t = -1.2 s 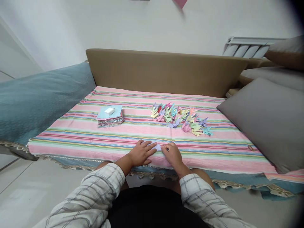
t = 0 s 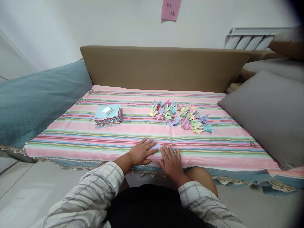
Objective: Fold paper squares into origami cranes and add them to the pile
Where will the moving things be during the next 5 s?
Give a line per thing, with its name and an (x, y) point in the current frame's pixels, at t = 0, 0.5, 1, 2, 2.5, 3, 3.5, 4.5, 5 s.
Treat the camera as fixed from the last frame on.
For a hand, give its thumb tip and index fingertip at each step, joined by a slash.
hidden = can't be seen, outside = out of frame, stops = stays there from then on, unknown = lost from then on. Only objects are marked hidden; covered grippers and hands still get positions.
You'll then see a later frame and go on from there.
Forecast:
lavender folded origami paper: (158, 147) (158, 147) (158, 146) (157, 147) (157, 146) (155, 146) (153, 144) (151, 145) (160, 148)
left hand: (150, 162)/(159, 149) (151, 161)/(159, 149) (151, 162)/(159, 149) (151, 161)/(159, 149) (151, 162)/(159, 149) (149, 161)/(158, 150) (148, 161)/(155, 149) (142, 161)/(141, 144) (157, 164)/(160, 146)

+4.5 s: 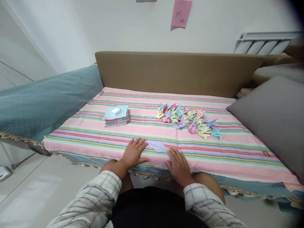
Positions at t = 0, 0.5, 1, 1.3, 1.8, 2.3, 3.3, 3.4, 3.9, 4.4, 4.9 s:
lavender folded origami paper: (157, 146) (166, 149) (167, 149) (166, 147) (164, 139) (164, 138) (162, 139) stops
left hand: (148, 161)/(147, 144) (163, 165)/(166, 148) (161, 164)/(165, 147) (162, 164)/(166, 146) (163, 149)/(164, 137) (164, 151)/(163, 137) (163, 155)/(161, 134) (163, 154)/(161, 133) (162, 156)/(162, 143) stops
right hand: (167, 160)/(167, 151) (167, 160)/(167, 151) (171, 150)/(169, 147) (168, 145)/(168, 149) (168, 135)/(167, 135) (170, 133)/(169, 132) (162, 147)/(164, 134) (162, 147)/(163, 134) (162, 152)/(161, 140) (169, 143)/(170, 140) (166, 143)/(163, 139)

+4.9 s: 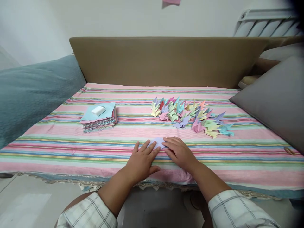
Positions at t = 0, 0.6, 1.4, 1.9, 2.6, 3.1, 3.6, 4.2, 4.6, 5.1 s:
left hand: (160, 169)/(161, 149) (154, 152)/(155, 150) (156, 149)/(156, 149) (156, 149)/(155, 149) (155, 146)/(153, 148) (155, 147)/(152, 149) (154, 148)/(152, 145) (150, 146)/(154, 147) (152, 149)/(161, 147) (149, 150)/(155, 148)
right hand: (166, 150)/(161, 144) (163, 150)/(161, 148) (162, 148)/(162, 149) (162, 147)/(163, 150) (162, 144)/(164, 149) (162, 145)/(164, 148) (163, 145)/(162, 144) stops

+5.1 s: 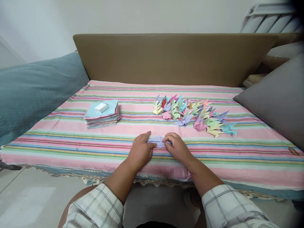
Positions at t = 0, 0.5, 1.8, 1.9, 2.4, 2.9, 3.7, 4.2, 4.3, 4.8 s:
left hand: (150, 147)/(156, 145) (154, 154)/(161, 150) (153, 149)/(158, 149) (153, 150)/(158, 148) (156, 148)/(158, 148) (155, 148)/(153, 151) (154, 146)/(151, 147) (152, 147)/(159, 145) (154, 149)/(160, 148) (154, 150)/(160, 148)
right hand: (166, 143)/(162, 142) (166, 143)/(161, 140) (163, 150)/(160, 147) (163, 150)/(160, 147) (162, 149)/(161, 150) (160, 146)/(161, 148) (160, 146)/(163, 148) (161, 145)/(162, 145) (163, 144)/(161, 144) (170, 149)/(160, 149)

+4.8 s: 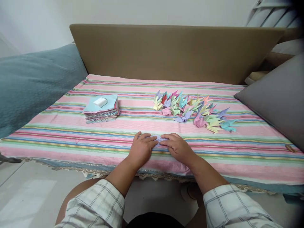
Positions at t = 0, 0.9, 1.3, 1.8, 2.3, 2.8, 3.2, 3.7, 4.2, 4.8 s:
left hand: (153, 145)/(159, 143) (152, 146)/(160, 143) (148, 147)/(155, 144) (148, 144)/(153, 142) (153, 142)/(153, 143) (154, 141)/(155, 138) (152, 137)/(152, 129) (159, 151)/(161, 141) (162, 154)/(163, 139) (163, 154)/(163, 139)
right hand: (169, 145)/(159, 144) (169, 144)/(160, 142) (163, 147)/(155, 143) (163, 147)/(155, 144) (161, 147)/(156, 142) (161, 141)/(157, 139) (163, 137)/(161, 136) (161, 138)/(162, 139) (168, 133)/(168, 135) (168, 139)/(166, 139)

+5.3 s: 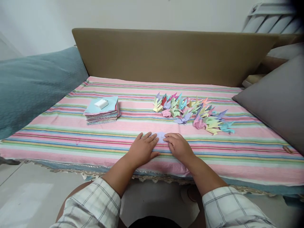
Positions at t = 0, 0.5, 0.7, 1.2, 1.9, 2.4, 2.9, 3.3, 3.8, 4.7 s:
left hand: (159, 153)/(160, 140) (158, 146)/(161, 140) (159, 145)/(161, 140) (159, 145)/(161, 140) (160, 141)/(158, 142) (160, 140)/(157, 141) (158, 138)/(156, 141) (158, 138)/(156, 141) (158, 138)/(156, 141) (155, 139)/(159, 139)
right hand: (170, 141)/(162, 140) (170, 141)/(163, 140) (171, 141)/(165, 141) (170, 142)/(164, 141) (165, 141)/(164, 142) (163, 141)/(161, 141) (164, 138)/(166, 142) (164, 138)/(166, 142) (164, 138)/(166, 138) (167, 138)/(165, 137)

